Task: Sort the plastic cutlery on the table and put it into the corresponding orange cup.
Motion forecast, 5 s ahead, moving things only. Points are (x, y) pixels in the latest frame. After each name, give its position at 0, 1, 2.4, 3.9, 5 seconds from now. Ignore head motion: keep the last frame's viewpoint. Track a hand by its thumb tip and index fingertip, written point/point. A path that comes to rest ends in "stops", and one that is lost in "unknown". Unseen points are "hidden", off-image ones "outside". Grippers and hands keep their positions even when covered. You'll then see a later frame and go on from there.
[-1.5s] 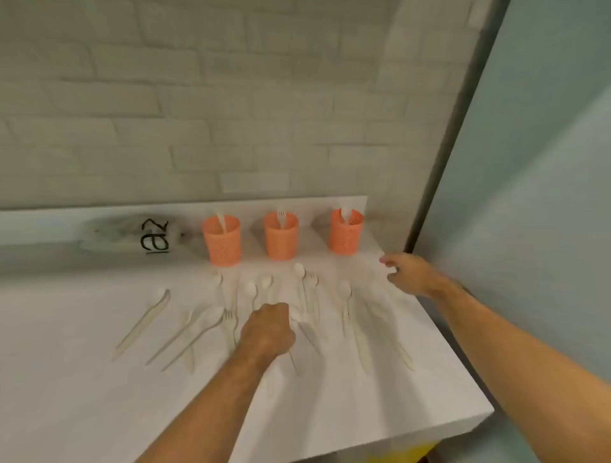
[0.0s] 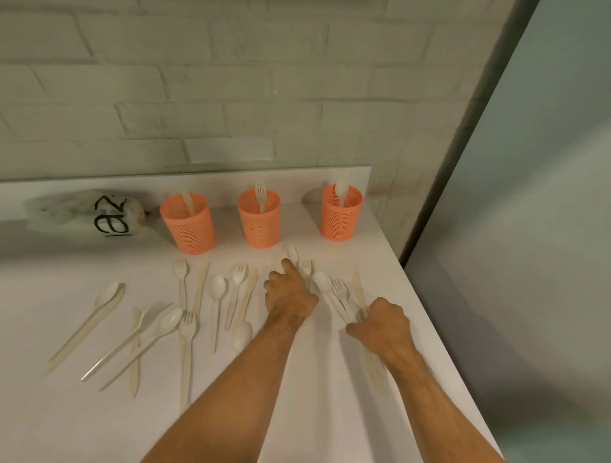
bunch of white plastic cutlery: (296, 272) (311, 269) (306, 264) (305, 267) (245, 259)
bunch of white plastic cutlery: (347, 304) (340, 286) (367, 247) (339, 256) (325, 229)
left hand: (311, 298)/(284, 265) (301, 292)/(294, 285) (324, 264)/(319, 260) (339, 271)/(335, 265) (272, 266)/(273, 276)
right hand: (348, 328)/(366, 323) (358, 304)/(361, 300) (343, 256)/(356, 254) (340, 267)/(337, 266) (312, 236)/(325, 256)

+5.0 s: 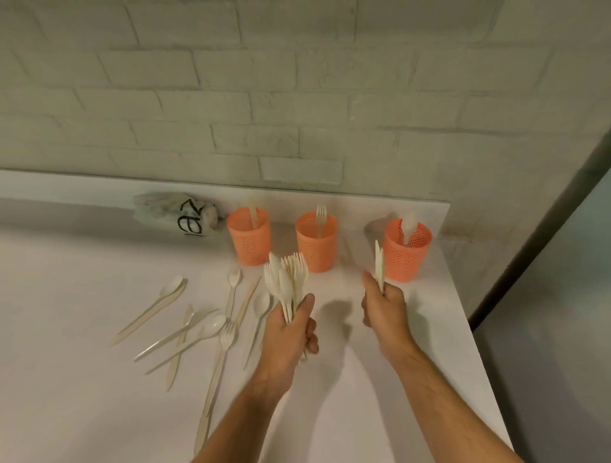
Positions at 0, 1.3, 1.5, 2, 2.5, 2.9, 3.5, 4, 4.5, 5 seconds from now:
bunch of white plastic cutlery: (286, 284) (174, 236) (182, 236) (198, 240) (202, 246) (205, 252) (196, 243) (185, 235) (205, 242) (226, 243)
bunch of white plastic cutlery: (379, 267) (217, 206) (217, 206) (217, 206) hidden hidden hidden hidden hidden hidden
white plastic knife: hidden (190, 236) (197, 240) (240, 174) hidden hidden hidden hidden hidden hidden
white plastic knife: hidden hidden hidden hidden hidden (209, 240) (214, 176) (229, 205) hidden hidden
few white plastic forks: hidden hidden hidden hidden hidden hidden hidden (208, 234) (220, 250) (240, 256)
left hand: (312, 298)/(311, 308) (186, 249)/(191, 259) (196, 253)/(199, 256) (209, 259)/(212, 262) (212, 263)/(208, 258) (214, 271)/(214, 263) (205, 262)/(201, 273) (198, 251)/(199, 267) (211, 244)/(230, 259) (235, 246)/(256, 256)
right hand: (363, 273)/(372, 298) (195, 228)/(190, 219) (192, 232)/(196, 218) (246, 146)/(243, 137) (202, 217)/(187, 218) (204, 223)/(191, 224) (229, 131)/(228, 131) (234, 175)/(239, 181) (232, 227)/(223, 207) (248, 236)/(239, 213)

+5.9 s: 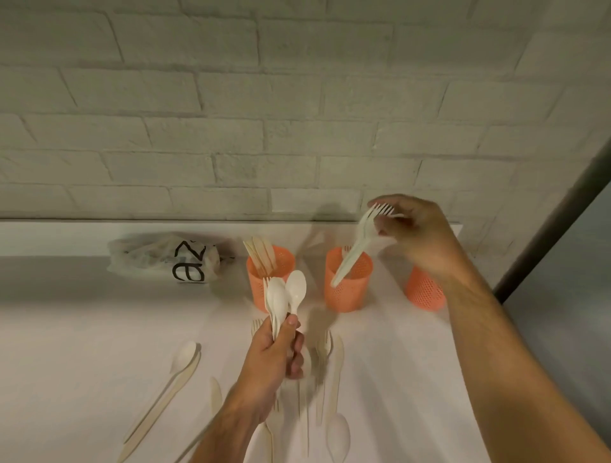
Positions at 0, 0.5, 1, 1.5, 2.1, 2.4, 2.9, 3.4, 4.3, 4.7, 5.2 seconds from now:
bunch of white plastic cutlery: (282, 303) (299, 304) (304, 310) (300, 304) (297, 299) (306, 295) (375, 309) (438, 257) (448, 253) (444, 257) (444, 257)
few white plastic forks: (359, 243) (353, 255) stops
white plastic fork: hidden hidden (308, 309) (315, 305) (357, 247) hidden hidden hidden hidden hidden hidden
left hand: (294, 316)/(299, 329) (308, 322)/(309, 330) (312, 324)/(306, 319) (316, 314)/(319, 316) (316, 325)/(317, 303) (326, 319)/(328, 300) (394, 331)/(400, 317) (413, 363)/(399, 317) (329, 355)/(338, 337) (195, 406)/(177, 373) (246, 447)/(191, 415)
right hand: (379, 222)/(369, 206) (343, 230)/(340, 215) (308, 282)/(310, 281) (327, 280)/(317, 265) (358, 223)/(350, 216) (323, 291)/(317, 289) (373, 308)/(381, 264) (446, 243)/(459, 210) (446, 252)/(450, 232) (353, 447)/(372, 448) (356, 395)/(373, 407)

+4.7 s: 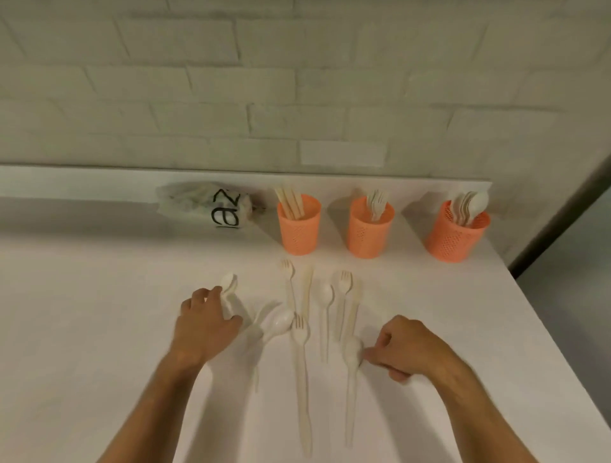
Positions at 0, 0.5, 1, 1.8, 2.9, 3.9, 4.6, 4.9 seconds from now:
bunch of mixed plastic cutlery: (250, 329) (256, 329) (261, 310) (259, 295) (253, 239) (303, 267) (275, 271) (307, 286)
handful of mixed plastic cutlery: (342, 310) (342, 310) (338, 299) (317, 288) (372, 241) (385, 265) (358, 251) (316, 272)
left hand: (233, 317)/(218, 293) (275, 347)/(230, 325) (269, 337)/(244, 313) (253, 318)/(244, 307) (272, 238)/(270, 249) (295, 285)/(288, 292) (304, 273)/(307, 278) (323, 270)/(336, 268)
right hand: (365, 357)/(381, 360) (370, 321)/(385, 333) (329, 316)/(347, 313) (302, 301)/(322, 291) (342, 244)/(358, 243) (360, 264)/(368, 284) (339, 259)/(354, 278) (324, 261)/(312, 276)

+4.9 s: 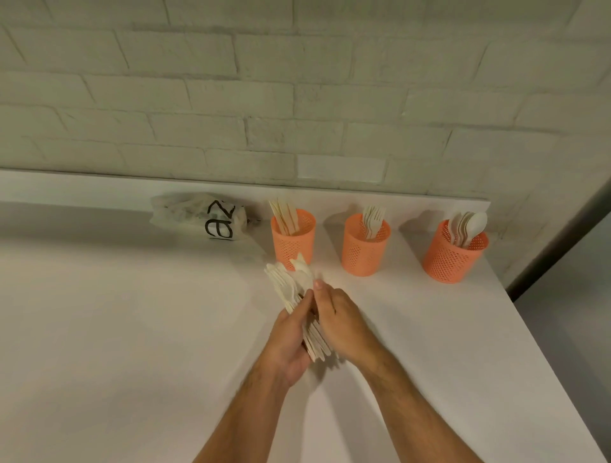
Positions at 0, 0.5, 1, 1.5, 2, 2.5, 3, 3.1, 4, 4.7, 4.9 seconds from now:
bunch of mixed plastic cutlery: (298, 305) (291, 282) (284, 280) (276, 281) (280, 288) (259, 271) (263, 279) stops
cream plastic knives: hidden hidden hidden (283, 285) (278, 285) (261, 259) (278, 192) (267, 208) stops
left hand: (314, 290)/(328, 288) (301, 305)/(294, 287) (298, 309)/(286, 286) (291, 311)/(280, 285) (297, 324)/(293, 300) (282, 297)/(270, 275) (276, 290)/(272, 287) (277, 291)/(272, 290) (281, 301)/(271, 299) stops
right hand: (315, 281)/(303, 295) (285, 277)/(292, 247) (286, 277)/(290, 259) (285, 281)/(283, 263) (285, 278)/(270, 258) (271, 245)/(275, 226) (292, 183)/(294, 168) (289, 199)/(291, 185) (268, 259)/(252, 258) (260, 259)/(259, 250) (258, 259)/(255, 251)

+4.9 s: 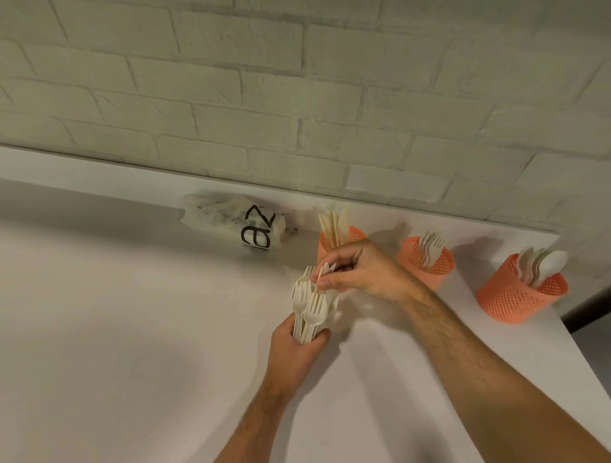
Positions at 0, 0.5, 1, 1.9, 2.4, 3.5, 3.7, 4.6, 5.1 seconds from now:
bunch of mixed plastic cutlery: (311, 307) (303, 301) (302, 300) (305, 299) (309, 304) (329, 304) (333, 303) (351, 318) (360, 322)
few white plastic knives: (323, 284) (362, 194) (347, 235) stops
bunch of white plastic forks: hidden hidden hidden (313, 300) (313, 304) (345, 304) (351, 310) (392, 311) (399, 340)
left hand: (328, 330)/(324, 330) (320, 323)/(316, 329) (322, 318)/(317, 324) (328, 317)/(326, 299) (323, 327)/(326, 320) (336, 323)/(344, 340) (342, 321)/(352, 335) (362, 337)/(362, 357) (375, 338)/(374, 374)
right hand: (318, 287)/(312, 276) (370, 171)/(374, 157) (340, 232)/(347, 191) (307, 308)/(317, 287) (310, 300)/(310, 279) (348, 287)/(341, 268) (347, 290)/(344, 269) (398, 286)/(391, 265) (403, 300)/(386, 290)

